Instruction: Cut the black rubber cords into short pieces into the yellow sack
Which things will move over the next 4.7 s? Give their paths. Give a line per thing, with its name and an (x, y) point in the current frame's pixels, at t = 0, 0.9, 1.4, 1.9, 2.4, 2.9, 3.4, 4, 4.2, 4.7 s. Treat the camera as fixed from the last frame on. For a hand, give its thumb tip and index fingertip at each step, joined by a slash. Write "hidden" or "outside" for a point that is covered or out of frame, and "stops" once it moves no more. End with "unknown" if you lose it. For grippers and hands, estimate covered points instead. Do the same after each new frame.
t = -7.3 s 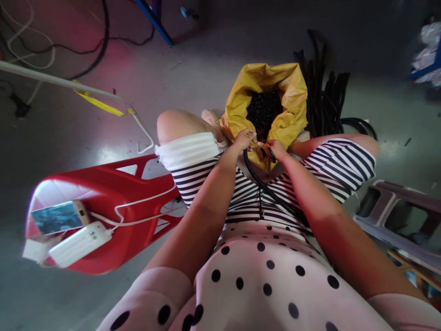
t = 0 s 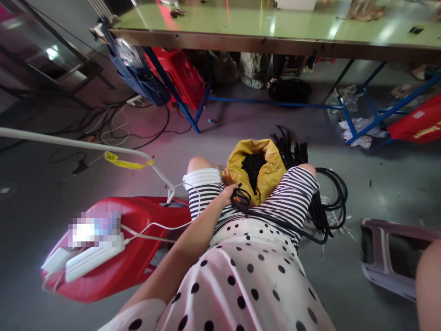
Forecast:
black-handled scissors: (238, 195) (240, 195) (237, 187) (241, 179) (239, 176) (237, 179) stops
bunch of long black rubber cords: (260, 214) (258, 213) (254, 216) (253, 214) (253, 214) (253, 215) (252, 216) (248, 214) stops
left hand: (239, 187)/(238, 187) (241, 187)/(243, 184) (240, 177)/(238, 177) (244, 170)/(242, 165) (242, 169)/(240, 165) (238, 172)/(236, 170) stops

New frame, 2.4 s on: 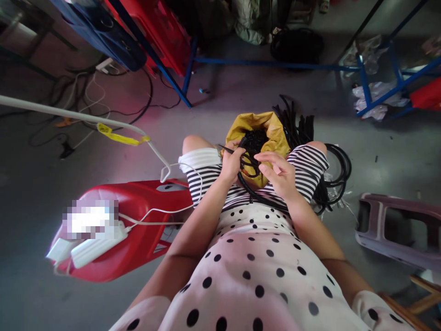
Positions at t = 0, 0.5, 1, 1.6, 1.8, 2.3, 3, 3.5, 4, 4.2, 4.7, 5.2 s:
left hand: (245, 150)/(242, 145) (240, 154)/(238, 151) stops
right hand: (258, 166)/(253, 162) (260, 186)/(256, 181) (292, 204)/(285, 198) (282, 204)/(284, 189) (281, 203)/(282, 190) (287, 205)/(284, 196) (283, 198)/(281, 196) (292, 196)/(285, 197) (274, 199)/(266, 196) (271, 199)/(262, 195) (269, 194)/(260, 187) (269, 194)/(262, 192)

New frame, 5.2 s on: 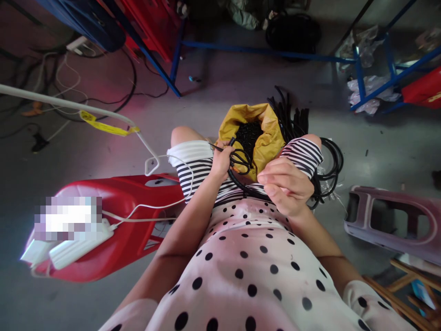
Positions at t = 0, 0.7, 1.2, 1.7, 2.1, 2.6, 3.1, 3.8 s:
black-handled scissors: (232, 154) (233, 154) (248, 156) (268, 150) (262, 152) (261, 153) (258, 156) (257, 159)
left hand: (235, 148)/(231, 145) (237, 147)/(234, 142) (248, 142)/(241, 145) (231, 146)/(233, 157) (241, 138)/(237, 145) (235, 148)/(236, 148) (241, 143)/(241, 142) (243, 146)/(242, 145)
right hand: (263, 188)/(255, 186) (247, 166)/(247, 161) (245, 164)/(247, 145) (258, 150)/(264, 144) (263, 148)/(259, 153) (258, 147)/(256, 151) (249, 154)/(256, 156) (246, 157)/(254, 159)

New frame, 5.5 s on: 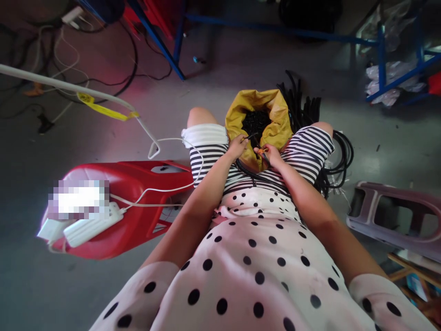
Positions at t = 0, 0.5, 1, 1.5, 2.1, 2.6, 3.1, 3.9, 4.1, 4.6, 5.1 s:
black-handled scissors: hidden (262, 150) (257, 150) (258, 145) (261, 132) (264, 131) (261, 132) (261, 135) (260, 136) (260, 138) (260, 140)
left hand: (249, 141)/(249, 141) (248, 141)/(245, 142) (244, 143)/(244, 143) (241, 138)/(243, 138) (244, 125)/(247, 124) (242, 121)/(242, 124) (246, 121)/(244, 125) (247, 125)/(247, 126) (246, 128)/(247, 129) (246, 128)/(246, 130) (245, 130)/(245, 132)

